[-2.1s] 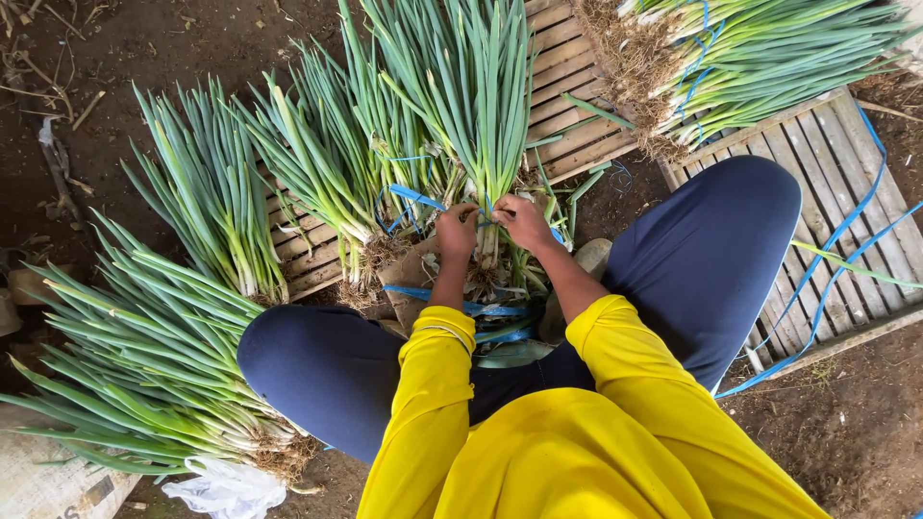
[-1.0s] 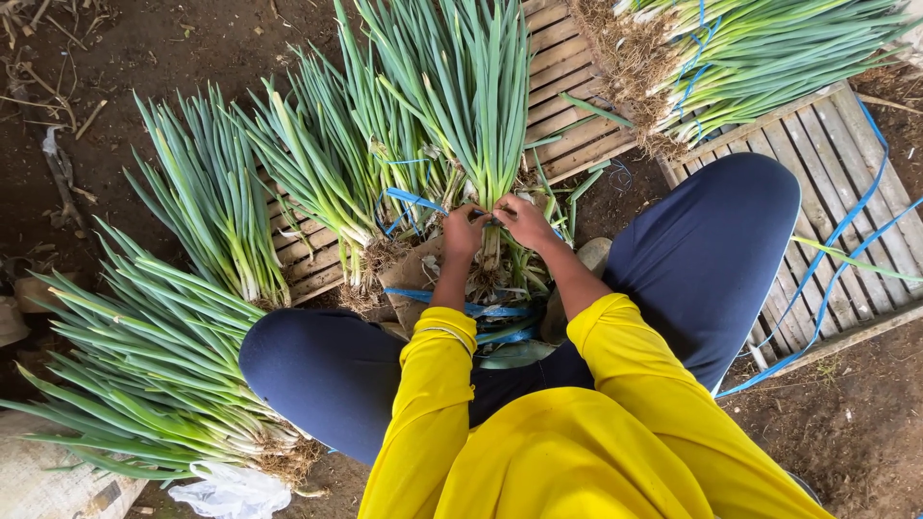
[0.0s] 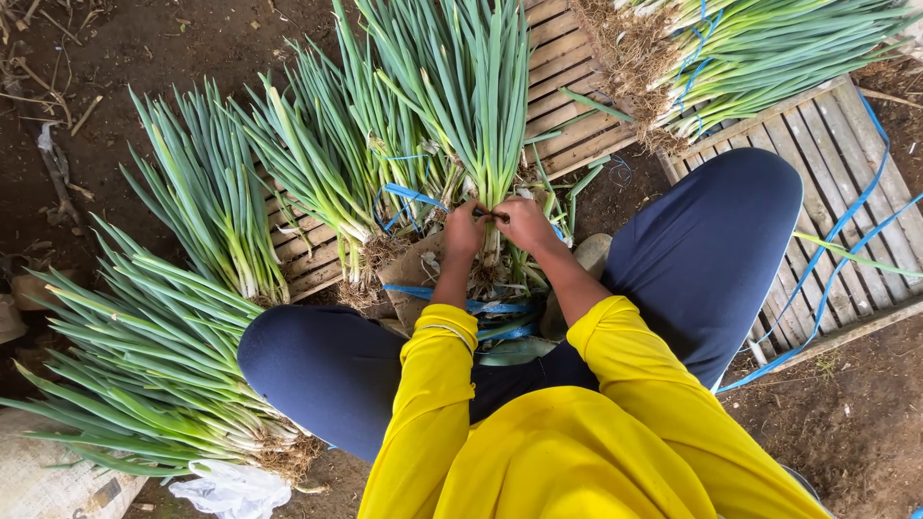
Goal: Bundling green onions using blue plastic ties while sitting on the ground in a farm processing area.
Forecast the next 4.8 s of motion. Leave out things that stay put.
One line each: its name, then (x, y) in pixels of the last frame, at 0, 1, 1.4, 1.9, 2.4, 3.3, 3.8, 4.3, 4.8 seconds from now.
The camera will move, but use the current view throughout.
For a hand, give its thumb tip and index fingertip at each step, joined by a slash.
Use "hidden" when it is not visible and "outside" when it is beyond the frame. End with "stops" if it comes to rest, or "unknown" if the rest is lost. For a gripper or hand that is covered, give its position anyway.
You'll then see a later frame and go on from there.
left hand: (487, 218)/(486, 215) (483, 216)/(485, 217) (487, 216)/(486, 216) (487, 215)/(487, 216) (468, 214)/(470, 216) (467, 215)/(469, 216) (469, 209)/(470, 212) (462, 211)/(468, 212) (463, 213)/(468, 215)

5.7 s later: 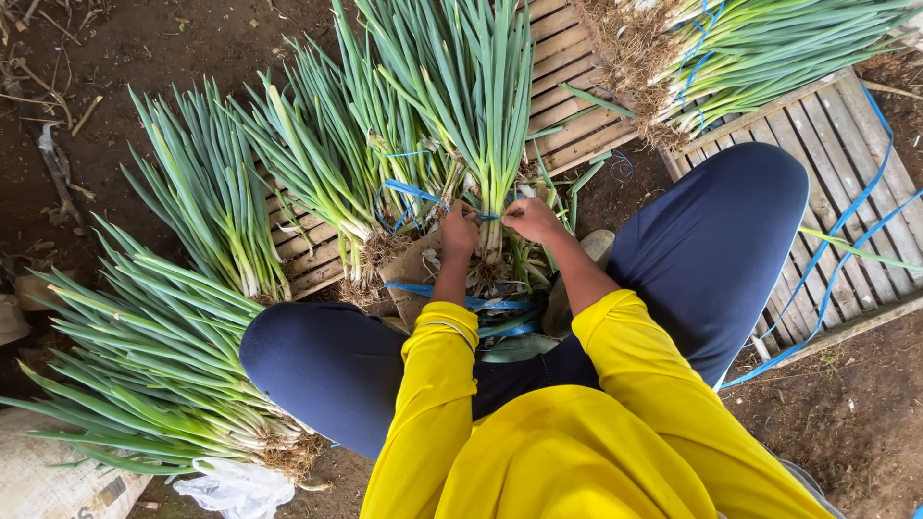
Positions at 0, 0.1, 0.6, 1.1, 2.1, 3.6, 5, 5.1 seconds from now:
large green onion bundle: (493, 121) (493, 120) (493, 119) (493, 120) (503, 119) (872, 18) (761, 76) (761, 76)
blue plastic tie: (490, 216) (491, 217) (495, 217) (491, 215) (497, 203) (744, 49) (714, 86) (714, 86)
left hand: (465, 212)/(472, 213) (467, 212)/(473, 214) (467, 212)/(475, 215) (467, 211)/(473, 213) (477, 196)/(468, 210) (479, 148)/(477, 121) (394, 140)/(399, 117) (388, 133)/(389, 113)
right hand: (504, 218)/(509, 217) (506, 219)/(508, 217) (513, 221)/(515, 222) (504, 221)/(511, 217) (485, 211)/(514, 206) (808, 16)/(828, 39) (590, 72)/(592, 56) (539, 122)/(538, 114)

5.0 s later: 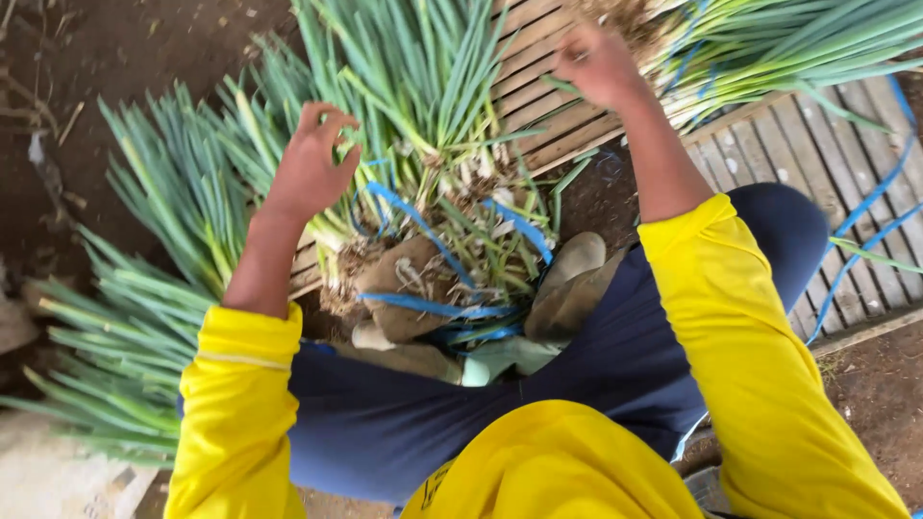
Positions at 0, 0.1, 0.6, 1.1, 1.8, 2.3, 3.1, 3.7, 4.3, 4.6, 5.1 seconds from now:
blue plastic tie: hidden hidden hidden hidden (367, 172) (387, 131) (390, 79) (364, 66) (387, 108) (396, 122) (406, 106)
left hand: (354, 154)/(357, 129) (346, 147)/(346, 126) (311, 132)/(305, 110) (299, 137)/(289, 111) (308, 138)/(307, 116) (379, 160)/(381, 141) (368, 131)/(376, 127) (360, 111)/(362, 115) (389, 131)/(387, 129) (400, 142)/(397, 137) (410, 158)/(406, 154)
right hand: (567, 67)/(569, 50) (514, 124)/(513, 115) (428, 232)/(419, 230) (387, 215)/(381, 208) (381, 186)/(375, 176) (411, 117)/(405, 116) (426, 66)/(419, 35) (422, 73)/(432, 63) (396, 119)/(393, 118) (400, 108)/(399, 108) (406, 85)/(405, 86)

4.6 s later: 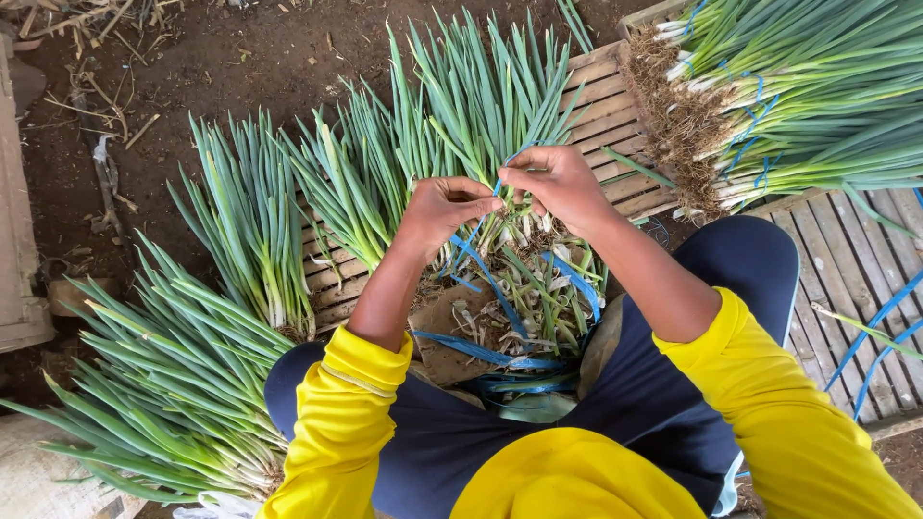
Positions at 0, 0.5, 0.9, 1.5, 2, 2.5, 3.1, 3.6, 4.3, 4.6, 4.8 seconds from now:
blue plastic tie: (498, 187) (509, 175) (524, 162) (544, 166) (499, 156) hidden hidden hidden hidden hidden hidden
green onion bunch with roots: (349, 195) (349, 195) (349, 195) (349, 195) (349, 195) (349, 195) (371, 229) (383, 168) (411, 127) (397, 127) (401, 126)
left hand: (499, 204)/(494, 200) (503, 219)/(497, 215) (503, 218)/(498, 214) (489, 222)/(488, 216) (413, 181)/(416, 174) (328, 164)/(327, 157) (315, 172)/(315, 168) (353, 165)/(314, 158) (437, 195)/(411, 158) (437, 177)/(402, 163) (433, 180)/(407, 155)
right hand: (506, 177)/(502, 176) (517, 160)/(513, 159) (539, 133)/(537, 132) (635, 81)/(635, 80) (623, 87)/(620, 88) (387, 281)/(424, 255) (404, 262)/(426, 272) (443, 240)/(444, 222) (440, 226)/(461, 187) (455, 228)/(470, 181) (451, 227)/(457, 187)

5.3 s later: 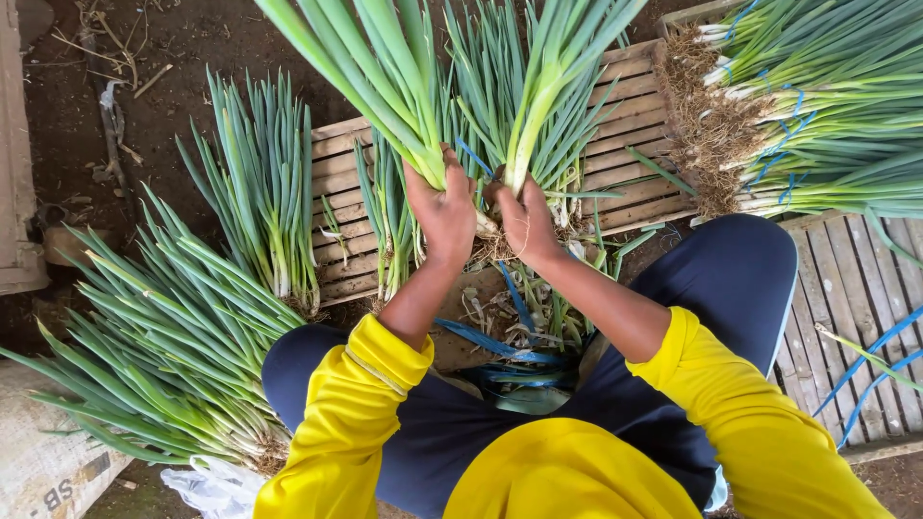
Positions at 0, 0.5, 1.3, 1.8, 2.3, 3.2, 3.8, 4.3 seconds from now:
blue plastic tie: (473, 156) (536, 135) hidden hidden hidden hidden hidden hidden
green onion bunch with roots: (392, 101) (321, 102) (310, 104) (392, 114) (397, 112) (451, 101) (484, 87) (475, 89)
small green onion bunch: (545, 94) (573, 127) (468, 108) (374, 151) stops
left hand: (455, 171)/(418, 133) (429, 146)/(416, 131) (365, 115)/(352, 100) (433, 142)/(439, 104) (443, 133)/(440, 103) (470, 158)/(474, 135) (480, 172)/(487, 156) (473, 167)/(476, 154)
right hand: (500, 186)/(491, 184) (523, 167)/(516, 165) (461, 175)/(471, 159) (496, 173)/(504, 188) (474, 234)/(484, 187) (479, 225)/(478, 221) (468, 242)/(458, 241) (476, 268)/(479, 276)

